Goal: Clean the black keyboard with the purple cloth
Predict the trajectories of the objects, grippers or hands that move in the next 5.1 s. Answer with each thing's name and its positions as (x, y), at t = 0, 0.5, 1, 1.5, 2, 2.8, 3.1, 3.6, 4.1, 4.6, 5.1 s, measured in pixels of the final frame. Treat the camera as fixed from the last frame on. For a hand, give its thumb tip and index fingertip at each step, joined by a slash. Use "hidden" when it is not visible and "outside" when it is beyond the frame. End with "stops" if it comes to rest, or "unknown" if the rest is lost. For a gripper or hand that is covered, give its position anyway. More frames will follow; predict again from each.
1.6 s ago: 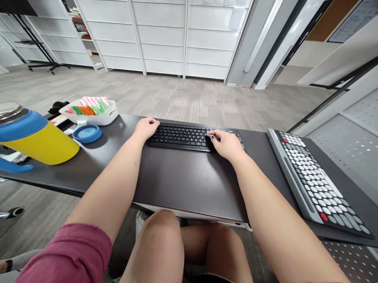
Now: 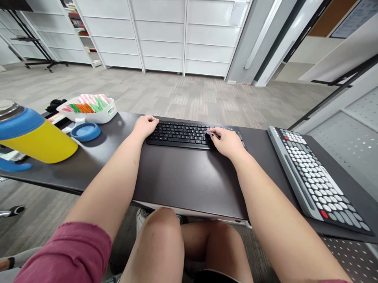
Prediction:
purple cloth: (211, 134) (210, 132) (222, 128) (221, 132) (213, 132) stops
right hand: (213, 136)/(208, 133) (214, 135)/(207, 134) (229, 126)/(223, 125) (225, 133)/(219, 131) (215, 134)/(208, 134) (214, 133)/(207, 133) (213, 133)/(207, 133) (212, 133)/(207, 133) stops

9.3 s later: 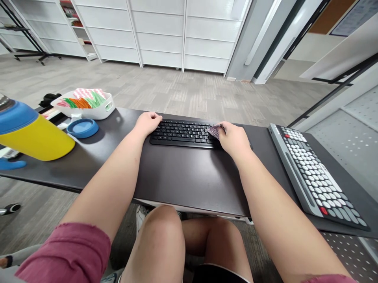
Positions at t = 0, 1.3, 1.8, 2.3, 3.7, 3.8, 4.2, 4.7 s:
right hand: (220, 129)/(215, 129) (216, 134)/(209, 132) (215, 134)/(208, 132) (215, 135)/(208, 133) (213, 136)/(203, 134) (212, 135)/(202, 134) (217, 130)/(211, 127) (216, 133)/(210, 130)

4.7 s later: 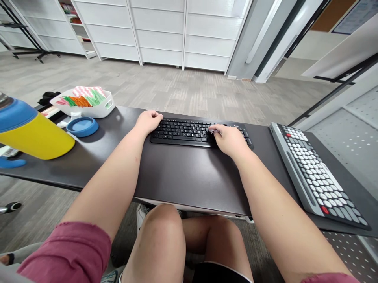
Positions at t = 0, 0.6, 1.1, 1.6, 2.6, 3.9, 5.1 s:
purple cloth: (213, 130) (213, 130) (213, 130) (213, 132) (213, 132) (224, 128) (228, 127)
right hand: (217, 131)/(211, 129) (216, 133)/(208, 131) (215, 133)/(209, 131) (214, 134)/(207, 131) (216, 135)/(208, 135) (226, 130)/(220, 129) (231, 127)/(226, 130)

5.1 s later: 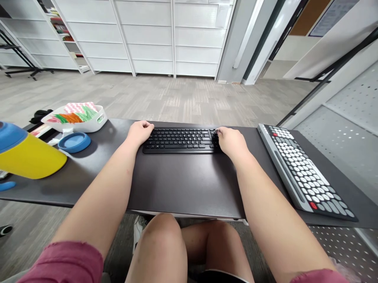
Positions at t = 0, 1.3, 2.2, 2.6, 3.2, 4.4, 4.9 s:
purple cloth: (218, 132) (225, 133) (229, 129) (223, 132) (214, 132) stops
right hand: (220, 132)/(216, 135) (226, 135)/(224, 137) (233, 128)/(232, 129) (225, 132)/(223, 132) (217, 133)/(212, 131) stops

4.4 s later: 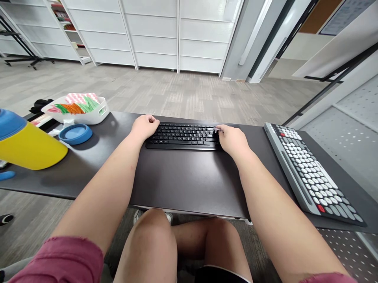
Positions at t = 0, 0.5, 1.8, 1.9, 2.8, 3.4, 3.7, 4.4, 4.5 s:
right hand: (222, 132)/(217, 129) (222, 132)/(217, 129) (218, 132)/(212, 130) (218, 132)/(212, 129) (217, 133)/(211, 130) (215, 134)/(210, 130) stops

